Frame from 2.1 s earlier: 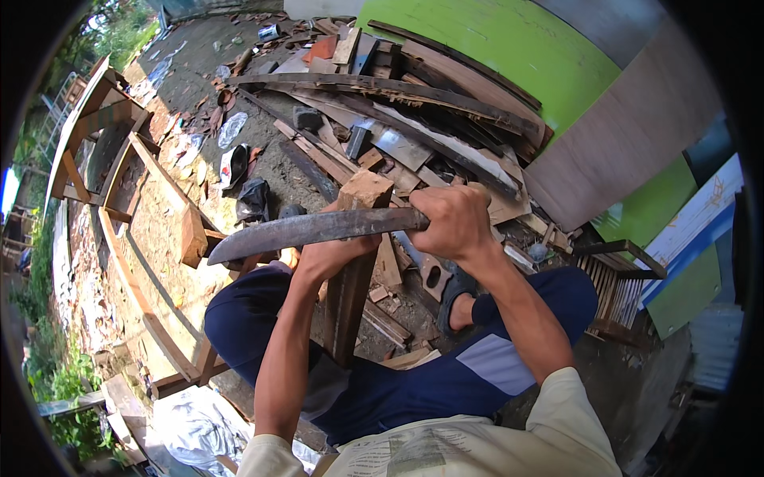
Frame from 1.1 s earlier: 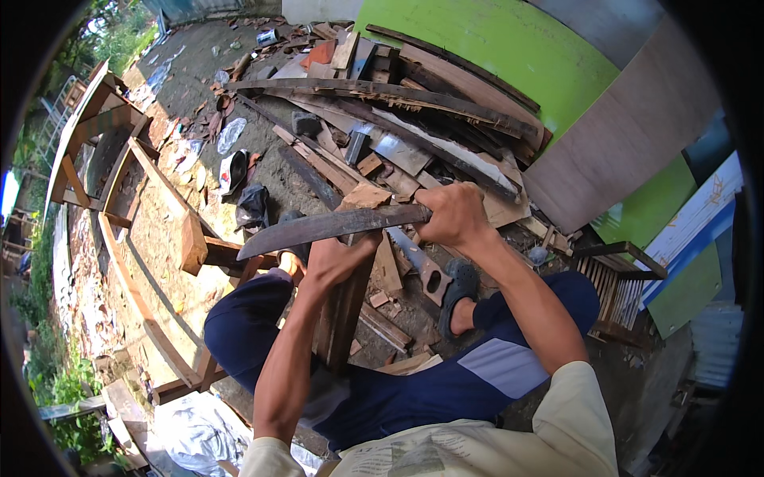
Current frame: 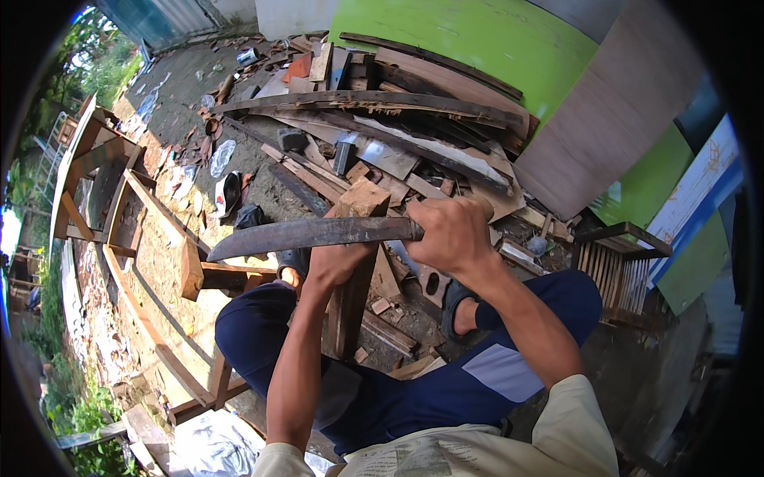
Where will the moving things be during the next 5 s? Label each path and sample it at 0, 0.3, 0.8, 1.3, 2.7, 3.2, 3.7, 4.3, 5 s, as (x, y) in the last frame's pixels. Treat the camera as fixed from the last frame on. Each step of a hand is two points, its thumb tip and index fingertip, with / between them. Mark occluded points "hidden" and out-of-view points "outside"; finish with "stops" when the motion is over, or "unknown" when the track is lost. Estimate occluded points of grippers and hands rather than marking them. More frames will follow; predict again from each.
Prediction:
machete: (344, 231) (362, 228) (378, 179) (327, 245) (326, 229) (327, 243) (358, 227) (319, 244) (333, 240)
square wooden post: (351, 270) (349, 270) (323, 272) (337, 274) (321, 263) (326, 266) (311, 264) (325, 264) (328, 260)
left hand: (378, 233)/(371, 207) (383, 231)/(375, 202) (336, 244)/(326, 215) (362, 241)/(347, 205) (347, 235)/(321, 209) (352, 241)/(324, 212) (333, 237)/(306, 216) (356, 237)/(319, 212) (353, 240)/(319, 213)
right hand: (410, 227)/(418, 224) (420, 221)/(434, 217) (439, 204)/(446, 191) (393, 236)/(407, 230) (388, 224)/(407, 219) (387, 224)/(403, 221) (415, 209)/(423, 204) (377, 230)/(399, 226) (385, 221)/(404, 219)

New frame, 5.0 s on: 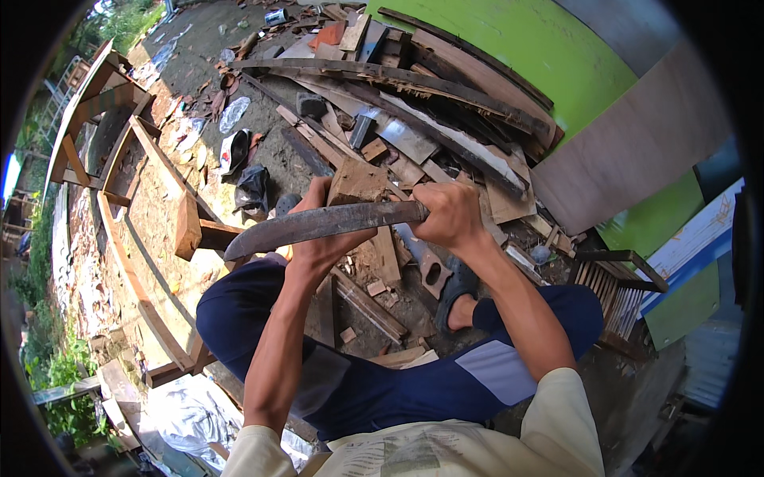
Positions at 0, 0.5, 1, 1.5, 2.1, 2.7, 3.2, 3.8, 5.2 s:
machete: (349, 218) (401, 143) (340, 208) (345, 216) (402, 131) (325, 211) (354, 215) (393, 140) (340, 228)
square wooden post: (341, 238) (323, 217) (343, 229) (351, 236) (297, 220) (328, 232) (332, 239) (305, 228) (345, 248)
left hand: (372, 222)/(340, 188) (349, 214)/(313, 185) (380, 210)/(353, 201) (387, 215)/(357, 200) (326, 207)/(287, 193) (372, 213)/(335, 193) (364, 223)/(328, 199) (334, 219)/(301, 192) (379, 240)/(353, 199)
right hand: (408, 207)/(427, 209) (454, 187)/(463, 182) (406, 216)/(427, 215) (410, 213)/(433, 215) (457, 178)/(464, 172) (401, 213)/(418, 214) (417, 203)/(435, 203) (457, 178)/(466, 174) (413, 223)/(435, 220)

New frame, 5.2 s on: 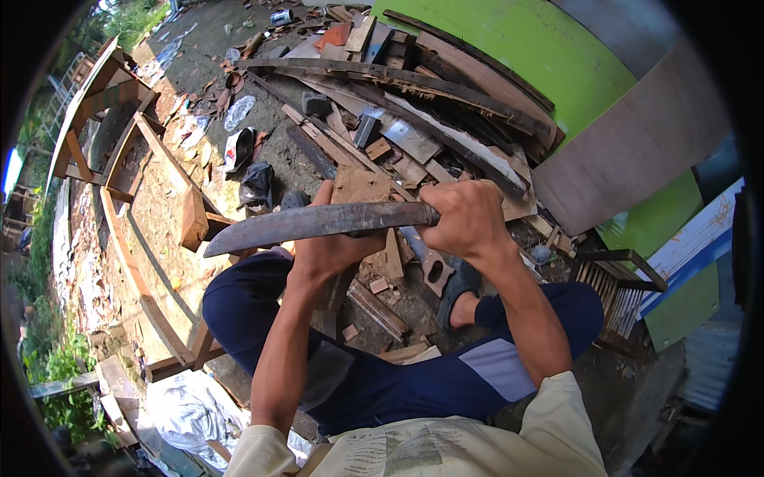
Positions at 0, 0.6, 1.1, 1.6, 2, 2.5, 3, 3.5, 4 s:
machete: (346, 218) (427, 122) (398, 145) (371, 163) (356, 172) (335, 193) (417, 136) (336, 193) (344, 202)
square wooden post: (351, 238) (320, 244) (330, 252) (347, 260) (347, 223) (343, 213) (302, 221) (324, 211) (336, 222)
left hand: (384, 231)/(359, 190) (349, 253)/(332, 213) (342, 233)/(331, 188) (355, 236)/(359, 188) (384, 208)/(361, 176) (371, 202)/(348, 190) (339, 208)/(292, 192) (356, 199)/(330, 188) (361, 210)/(338, 198)
right hand: (417, 214)/(439, 212) (476, 162)/(484, 163) (465, 192)/(473, 186) (450, 199)/(462, 195) (431, 206)/(448, 201) (411, 209)/(426, 202) (461, 173)/(472, 174) (409, 206)/(427, 201) (413, 203)/(427, 200)

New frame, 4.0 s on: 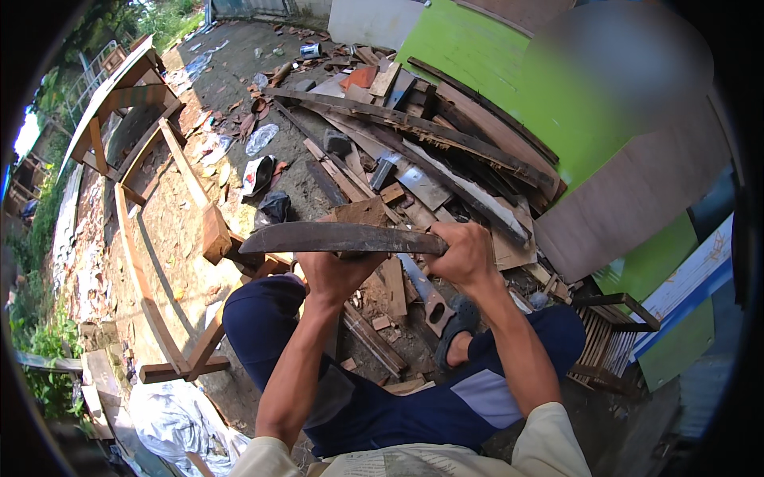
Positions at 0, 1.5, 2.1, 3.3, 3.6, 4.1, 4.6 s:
machete: (364, 238) (468, 156) (360, 237) (388, 143) (406, 131) (413, 135) (456, 123)
square wooden post: (357, 255) (316, 248) (347, 257) (379, 279) (382, 271) (389, 248) (405, 259)
left hand: (380, 246)/(361, 234) (345, 248)/(312, 216) (380, 249)/(350, 221) (403, 263)/(397, 212) (417, 261)/(409, 211) (423, 251)/(389, 206) (406, 269)/(400, 208)
right hand: (426, 245)/(439, 243) (495, 202)/(501, 202) (432, 247)/(445, 243) (414, 229)/(415, 228) (422, 237)/(414, 228) (409, 234)/(413, 221) (437, 209)/(429, 211)

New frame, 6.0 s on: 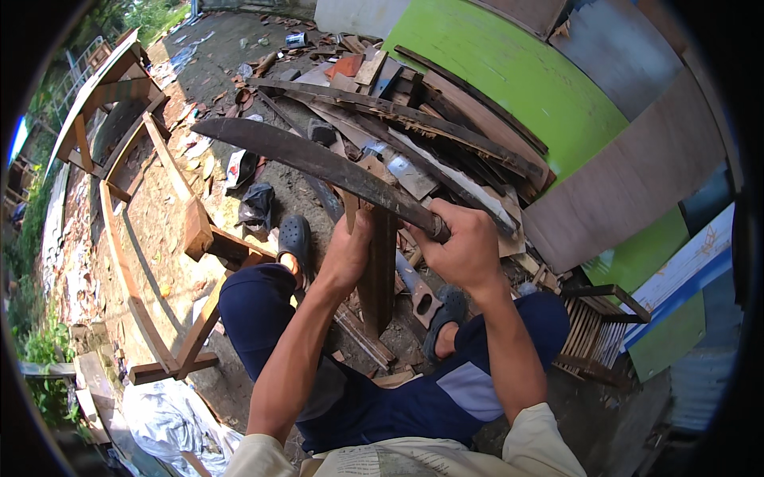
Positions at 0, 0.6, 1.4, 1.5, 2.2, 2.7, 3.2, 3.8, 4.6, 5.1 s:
machete: (346, 176) (335, 218) (387, 186) (358, 245) (359, 261) (431, 170) (332, 263) (362, 231) (315, 277) (393, 176)
square wooden post: (375, 248) (376, 240) (350, 244) (349, 236) (361, 242) (323, 245) (347, 245) (327, 259) (330, 252) (310, 275)
left hand: (361, 206)/(386, 211) (403, 241)/(403, 229) (372, 254)/(371, 229) (377, 253)/(369, 235) (379, 258)/(378, 246) (341, 258)/(338, 226) (365, 269)/(358, 259) (340, 268)/(339, 245) (357, 274)/(349, 255) (328, 270)/(320, 242)
right hand: (410, 225)/(426, 222) (410, 243)/(421, 239) (436, 228)/(445, 227) (430, 249)/(440, 247) (419, 241)/(436, 251) (464, 221)/(470, 218) (408, 252)/(421, 252) (425, 229)/(433, 226) (386, 263)/(402, 260) (422, 216)/(435, 218)

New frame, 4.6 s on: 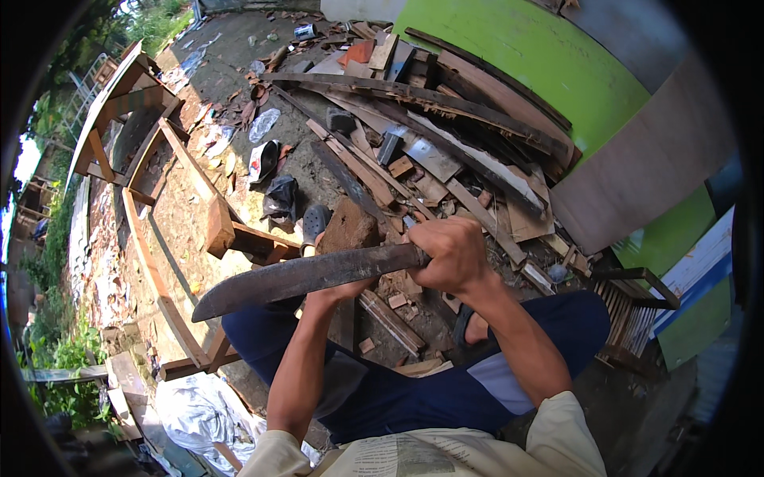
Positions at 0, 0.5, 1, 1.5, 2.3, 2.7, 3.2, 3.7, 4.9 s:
machete: (334, 270) (411, 161) (328, 269) (356, 247) (360, 231) (358, 222) (332, 253) (346, 231) (349, 268)
square wooden post: (351, 242) (330, 267) (329, 247) (336, 247) (343, 249) (346, 254) (345, 241) (351, 256) (363, 253)
left hand: (378, 263)/(370, 244) (348, 261)/(339, 234) (364, 256)/(349, 228) (356, 258)/(352, 239) (357, 255)/(351, 236) (368, 275)/(367, 253) (363, 259)/(359, 242) (379, 266)/(380, 248) (377, 269)/(375, 256)
right hand: (407, 251)/(423, 248) (443, 200)/(457, 202) (402, 246)/(417, 247) (415, 223)/(433, 230) (414, 223)/(436, 226) (429, 211)/(442, 211) (410, 235)/(430, 237) (413, 230)/(435, 231) (414, 244)/(438, 241)

